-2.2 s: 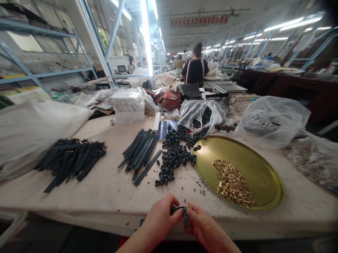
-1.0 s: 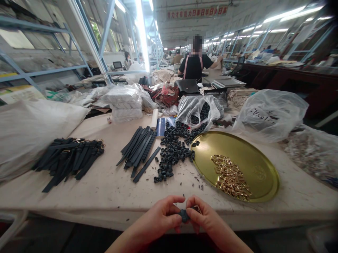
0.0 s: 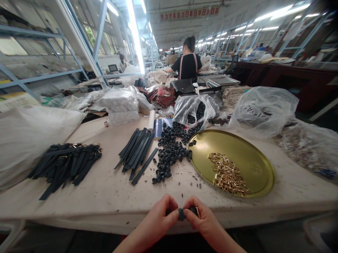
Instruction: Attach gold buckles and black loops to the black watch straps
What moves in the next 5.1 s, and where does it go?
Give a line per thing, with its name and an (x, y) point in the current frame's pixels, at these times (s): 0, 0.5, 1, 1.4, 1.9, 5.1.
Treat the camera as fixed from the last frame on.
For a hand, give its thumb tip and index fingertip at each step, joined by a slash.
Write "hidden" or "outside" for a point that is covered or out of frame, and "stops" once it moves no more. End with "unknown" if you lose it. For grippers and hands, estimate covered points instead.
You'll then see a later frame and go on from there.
black watch strap with gold buckle: (181, 214) (182, 210) (182, 208) (184, 207) (187, 208) (196, 246)
left hand: (179, 214)/(179, 214) (183, 210)/(179, 215) (181, 207)/(180, 212) (180, 205)/(178, 209) (185, 209)/(181, 214) (191, 240)/(188, 240)
right hand: (183, 210)/(186, 214) (186, 211)/(185, 217) (186, 209)/(186, 213) (183, 218)/(185, 224) (187, 202)/(188, 204) unknown

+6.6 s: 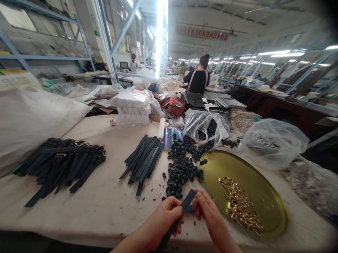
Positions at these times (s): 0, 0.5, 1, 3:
black watch strap: (178, 216) (172, 209) (166, 210) (199, 217)
left hand: (184, 209)/(182, 209) (176, 207)/(177, 201) (170, 204)/(171, 201) (187, 213)/(187, 217)
right hand: (199, 192)/(193, 193) (189, 176)/(188, 179) (189, 175)/(188, 177) (230, 192)/(228, 195)

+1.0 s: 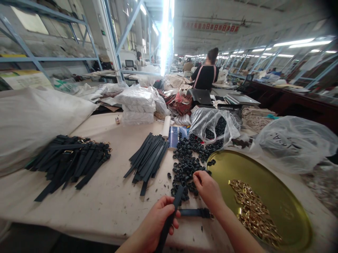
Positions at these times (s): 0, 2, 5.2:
black watch strap: (171, 216) (209, 226) hidden
left hand: (175, 208)/(176, 204) (194, 219)/(193, 223) unknown
right hand: (196, 177)/(194, 179) (242, 198)/(240, 200) unknown

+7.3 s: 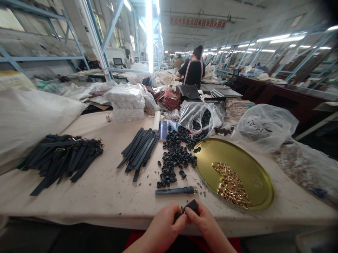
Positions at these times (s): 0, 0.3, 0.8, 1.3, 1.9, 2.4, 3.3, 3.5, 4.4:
black watch strap: (183, 212) (182, 207) (174, 195) (174, 194) (173, 194) (178, 202) (175, 212) (175, 213) (184, 230)
gold buckle: (183, 210) (180, 206) hidden hidden hidden (180, 200) (193, 204) (192, 207) hidden
small black loop: hidden hidden (183, 175) (187, 173) (180, 191) (185, 200) (184, 210) (182, 213) (185, 229)
left hand: (185, 215)/(181, 222) (184, 212)/(177, 216) (175, 198)/(176, 199) (175, 196)/(174, 200) (175, 197)/(175, 203) (176, 205)/(179, 195) (181, 218)/(184, 214) (180, 221)/(184, 214) (181, 234)/(186, 218)
right hand: (185, 209)/(189, 213) (184, 206)/(186, 210) (187, 176)/(182, 177) (187, 175)/(184, 173) (181, 192)/(180, 191) (185, 200)/(184, 205) (186, 203)/(191, 211) (185, 208)/(186, 207) (187, 228)/(186, 231)

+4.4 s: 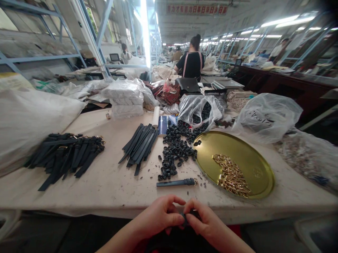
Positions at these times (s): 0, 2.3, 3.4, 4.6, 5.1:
black watch strap: (184, 219) (97, 167) stops
black watch strap: hidden (140, 135) (167, 209) (175, 200) (182, 199)
small black loop: hidden hidden (186, 176) (186, 193) (189, 195)
left hand: (181, 222)/(186, 208) (141, 138)/(139, 135) (172, 205)/(180, 198) (174, 202)/(174, 212) (180, 203)/(184, 195)

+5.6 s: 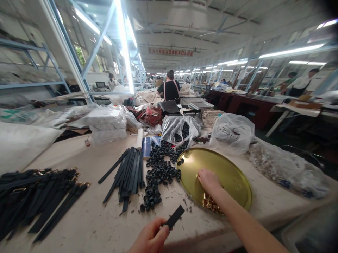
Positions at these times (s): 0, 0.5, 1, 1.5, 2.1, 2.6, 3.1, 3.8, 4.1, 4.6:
black watch strap: (171, 221) (164, 209) (161, 217) (162, 232) (164, 236) (164, 234) (164, 233) (165, 237) (164, 239) (156, 212)
gold buckle: (198, 176) (176, 217) (170, 225) (169, 221) (162, 240) (163, 239) (162, 238) (163, 241) (161, 236) hidden
left hand: (170, 226)/(168, 233) (169, 215)/(167, 218) (163, 225)/(163, 229) (160, 235)/(161, 249) (163, 240)/(162, 250) (164, 238)/(163, 249) (164, 237)/(163, 246) (162, 241)/outside (162, 244)/outside (160, 217)/(161, 219)
right hand: (201, 176)/(199, 178) (175, 215)/(175, 218) (167, 239)/(164, 218) (170, 223)/(171, 217) (165, 236)/(165, 239) (167, 232)/(167, 237) (165, 230)/(164, 238) (166, 237)/(169, 239) (167, 242)/(171, 246) (170, 190)/(168, 196)

